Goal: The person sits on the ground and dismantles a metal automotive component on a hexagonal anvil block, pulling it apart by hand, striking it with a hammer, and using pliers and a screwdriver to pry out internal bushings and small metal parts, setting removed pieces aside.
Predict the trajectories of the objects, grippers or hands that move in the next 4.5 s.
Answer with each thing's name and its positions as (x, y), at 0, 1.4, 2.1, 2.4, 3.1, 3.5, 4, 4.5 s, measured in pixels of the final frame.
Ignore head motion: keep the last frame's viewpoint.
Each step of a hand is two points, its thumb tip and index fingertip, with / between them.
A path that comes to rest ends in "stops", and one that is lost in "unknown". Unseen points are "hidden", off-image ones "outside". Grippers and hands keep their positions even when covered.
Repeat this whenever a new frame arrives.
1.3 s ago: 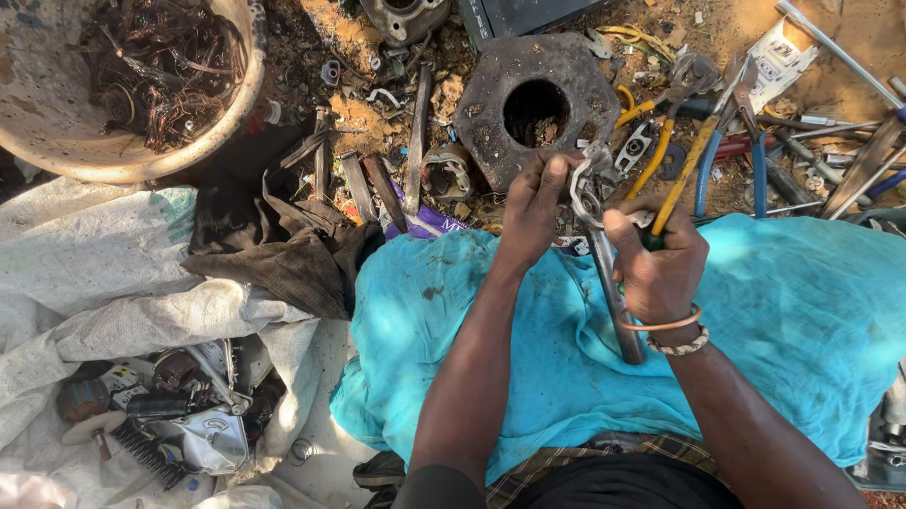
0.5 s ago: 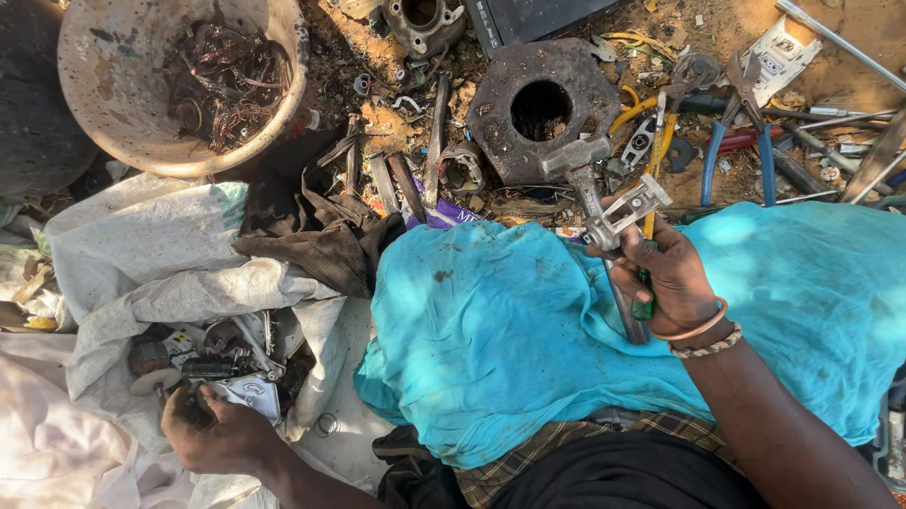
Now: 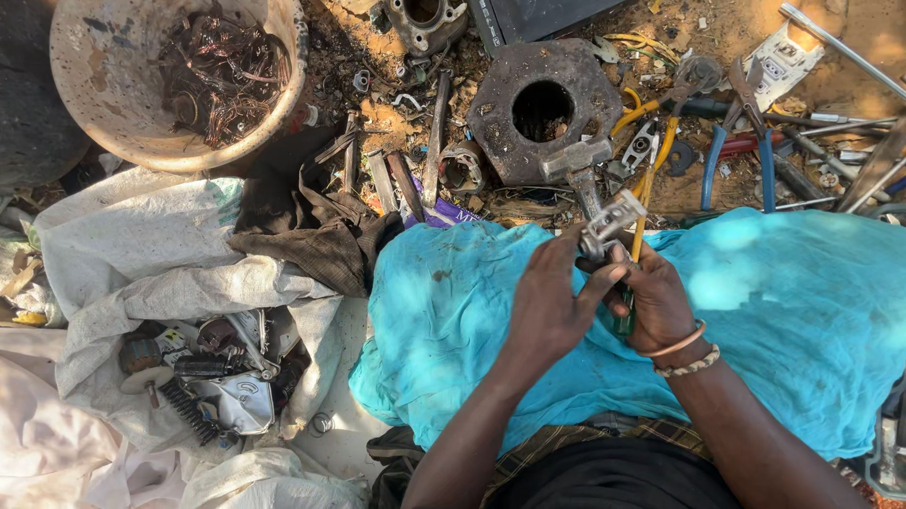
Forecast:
steel hammer: (590, 205) (596, 206) (547, 144) (542, 143) (606, 215) stops
silver metal bracket with round bushing: (612, 225) (509, 139) (501, 139) (503, 137) (477, 122) (455, 98) stops
screwdriver with green handle and yellow shaft: (637, 243) (687, 137) stops
thin curved silver metal fragment: hidden hidden hidden hidden (552, 120) (552, 120) (551, 100) (549, 71)
left hand: (607, 272)/(572, 228) (498, 159)/(485, 141) (496, 158)/(483, 140) (498, 159)/(487, 141) (481, 141)/(463, 131) (460, 108)/(443, 110) (450, 110)/(436, 112) (454, 113)/(439, 113)
right hand: (623, 254)/(609, 244) (592, 221)/(594, 234) (554, 178)/(571, 144) (548, 181)/(564, 139) (617, 221)/(610, 238) (563, 106)/(559, 102) (559, 117)/(558, 117) (569, 92)/(567, 83)

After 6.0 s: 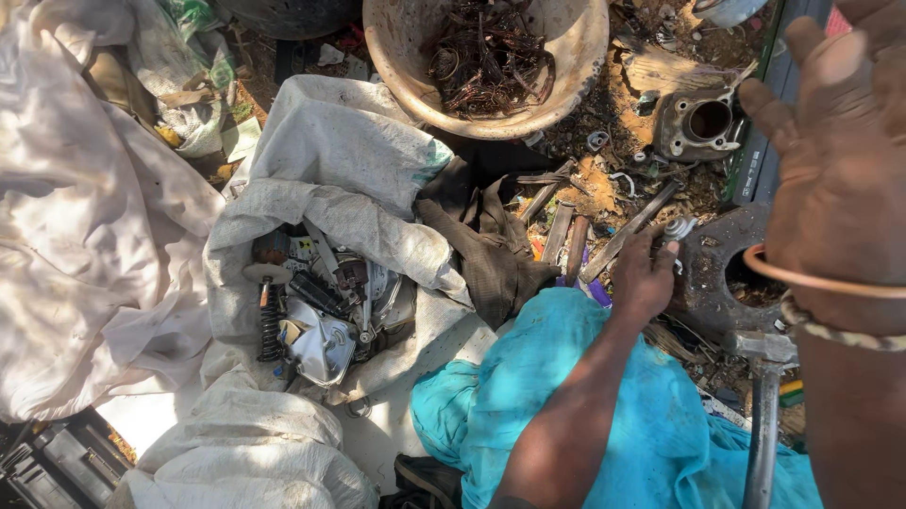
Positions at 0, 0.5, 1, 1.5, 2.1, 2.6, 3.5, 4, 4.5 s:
steel hammer: (764, 410) (764, 410) (754, 424) (811, 416) (881, 432) outside (795, 388) (773, 385) (826, 395)
silver metal bracket with round bushing: (677, 233) (700, 255) (697, 317) stops
left hand: (678, 238)/(665, 218) (687, 251)/(702, 243) (682, 327)/(683, 304) (692, 330)/(694, 311) (690, 329)/(693, 310) stops
right hand: (816, 145)/(847, 79) (770, 443)/(805, 424) (753, 444)/(734, 443) (774, 463)/(809, 432) (803, 453)/(864, 436) (859, 473)/outside (766, 435)/(807, 406) (748, 420)/(779, 397) (797, 423)/(847, 412)

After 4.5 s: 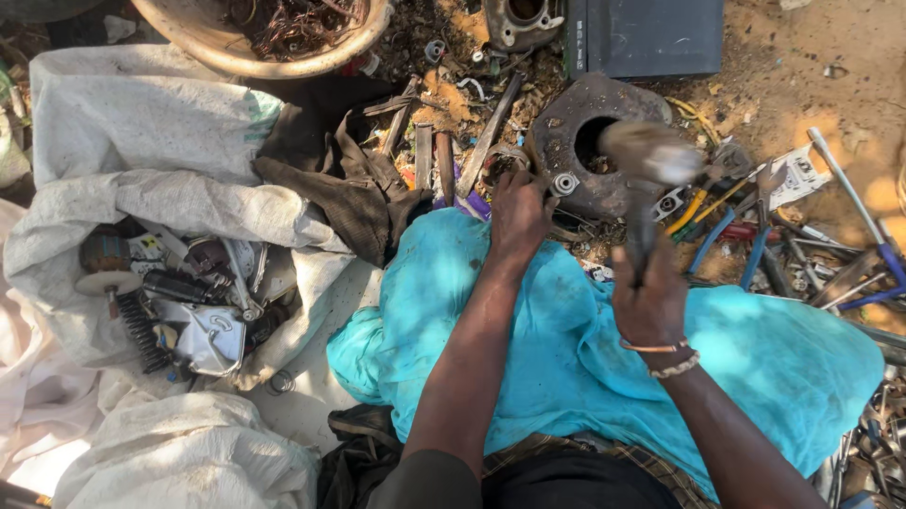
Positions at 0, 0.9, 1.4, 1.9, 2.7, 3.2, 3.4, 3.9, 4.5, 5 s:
steel hammer: (643, 212) (647, 248) (645, 248) (677, 267) (650, 274) stops
silver metal bracket with round bushing: (563, 185) (582, 142) (580, 137) (541, 111) (586, 121) (581, 116) (587, 131) (629, 176) (745, 160) (668, 169)
rusty steel punch: (446, 167) (446, 167) (446, 167) (446, 167) (446, 167) (446, 167) (446, 167) (446, 167) (446, 155) (446, 145)
left hand: (554, 202)/(548, 181) (552, 159)/(549, 135) (545, 158)/(542, 133) (521, 144)/(513, 120) (559, 157)/(544, 143) (570, 156)/(552, 139) (588, 161)/(566, 137) (631, 211)/(617, 177) (468, 145)/(448, 141) (442, 149)/(432, 153)
right hand: (633, 247)/(669, 224) (647, 267)/(625, 254) (645, 266)/(623, 253) (670, 279)/(656, 270) (636, 201)/(645, 195) (696, 187)/(684, 184) (717, 203)/(698, 188) (651, 194)/(661, 178) (742, 173)/(727, 164) (637, 196)/(658, 173)

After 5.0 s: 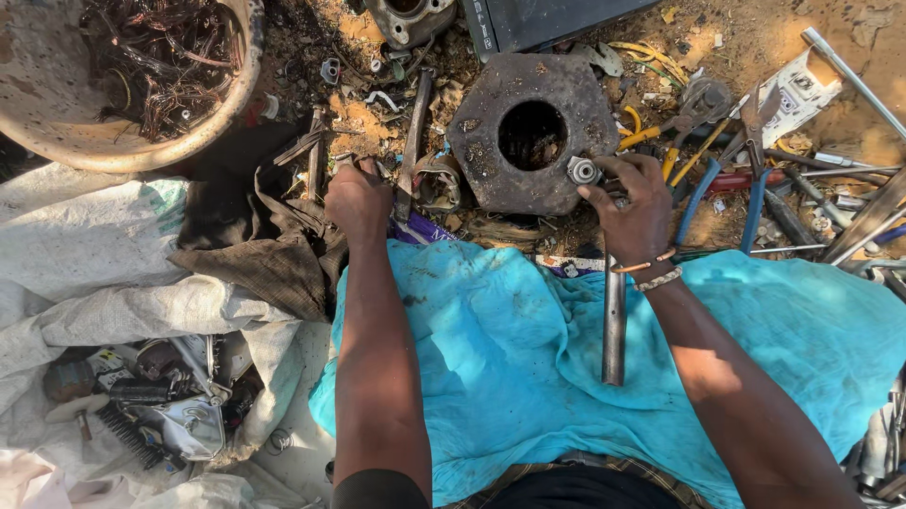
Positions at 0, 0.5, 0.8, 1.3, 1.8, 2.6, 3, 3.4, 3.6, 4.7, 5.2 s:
steel hammer: (614, 286) (614, 286) (624, 272) (716, 298) (840, 347) (734, 229) (807, 319) outside outside outside (668, 306)
silver metal bracket with round bushing: (586, 174) (591, 199) (591, 199) (591, 199) (591, 199) (591, 199) (591, 199) (591, 199) (591, 199) (591, 199) (599, 192)
rusty steel punch: (371, 174) (481, 126) (582, 130) (605, 150) (626, 160) (621, 155) (623, 154) (618, 152) (620, 151) (628, 161) (581, 133)
left hand: (371, 177)/(362, 185) (502, 148)/(493, 121) (596, 153)/(587, 117) (610, 174)/(600, 142) (620, 179)/(629, 140) (615, 178)/(617, 135) (614, 174)/(620, 131) (611, 178)/(612, 132) (612, 172)/(615, 130) (623, 178)/(634, 138) (587, 147)/(586, 132)
right hand: (578, 192)/(596, 161) (597, 265)/(620, 241) (609, 274)/(605, 271) (709, 312)/(691, 297) (876, 299)/outside (716, 287)/(729, 277) (833, 283)/(856, 283) outside (801, 263)/(836, 264) (904, 321)/outside (622, 336)/(639, 335)

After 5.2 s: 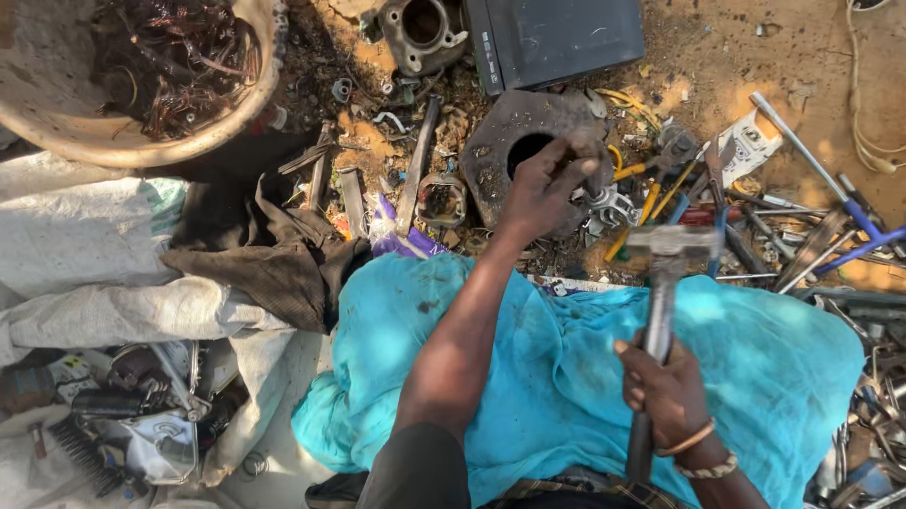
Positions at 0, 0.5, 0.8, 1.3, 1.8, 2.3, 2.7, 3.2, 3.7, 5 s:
steel hammer: (660, 321) (593, 324) (586, 336) stops
silver metal bracket with round bushing: (606, 208) (600, 190) (598, 220) (580, 248) (596, 300) (711, 262) (687, 247) (666, 251) (664, 248) (658, 250)
rusty steel punch: (585, 158) (542, 159) (562, 176) (559, 187) (363, 165) (330, 214) stops
left hand: (592, 169)/(588, 157) (527, 139)/(539, 142) (551, 153)/(564, 162) (558, 159)/(563, 172) (384, 172)/(370, 174) (559, 206)/(561, 193) (590, 212)/(589, 198) (576, 188)/(574, 189) (592, 194)/(588, 184) (580, 176)/(580, 168)
right hand: (619, 348)/(634, 348) (585, 338)/(602, 304) (636, 251)/(664, 201) (595, 245)/(597, 234) (619, 299)/(604, 290) (733, 268)/(720, 254) (709, 253)/(694, 244) (693, 254)/(672, 246) (688, 252)/(666, 245) (683, 252)/(660, 246)

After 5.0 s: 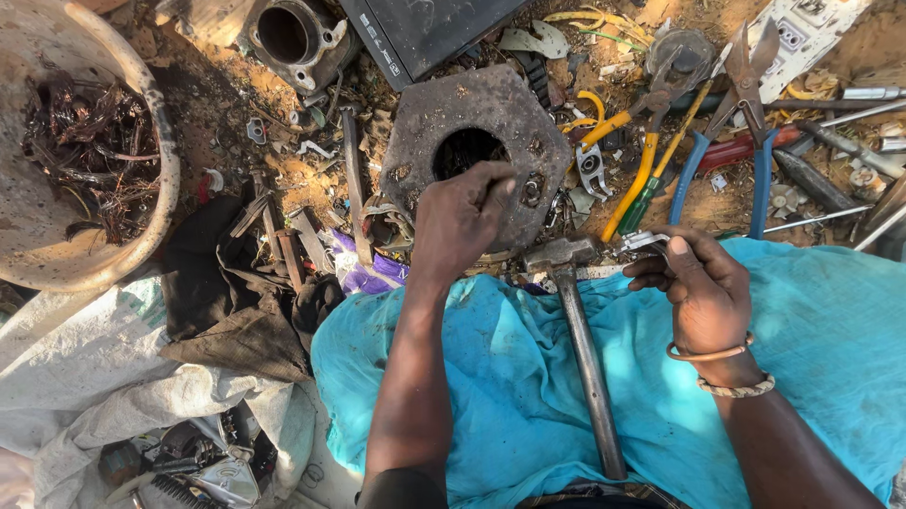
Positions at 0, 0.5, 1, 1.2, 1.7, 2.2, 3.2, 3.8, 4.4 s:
silver metal bracket with round bushing: (644, 245) (642, 245) (637, 239) (642, 238) (657, 238) (659, 238) (661, 240) (616, 323) (563, 321)
left hand: (512, 184)/(514, 169) (525, 209)/(533, 192) (521, 196)/(530, 196) (505, 252)/(517, 250) (501, 382)/(500, 347) (382, 363)/(435, 345) outside (405, 416)/(406, 393) (531, 319)/(573, 308)
right hand: (679, 243)/(653, 233) (677, 243)/(651, 233) (669, 236)/(647, 226) (671, 234)/(651, 225) (684, 235)/(667, 226) (686, 231)/(672, 224) (687, 236)/(673, 224) (628, 350)/(647, 314) (640, 375)/(650, 344)

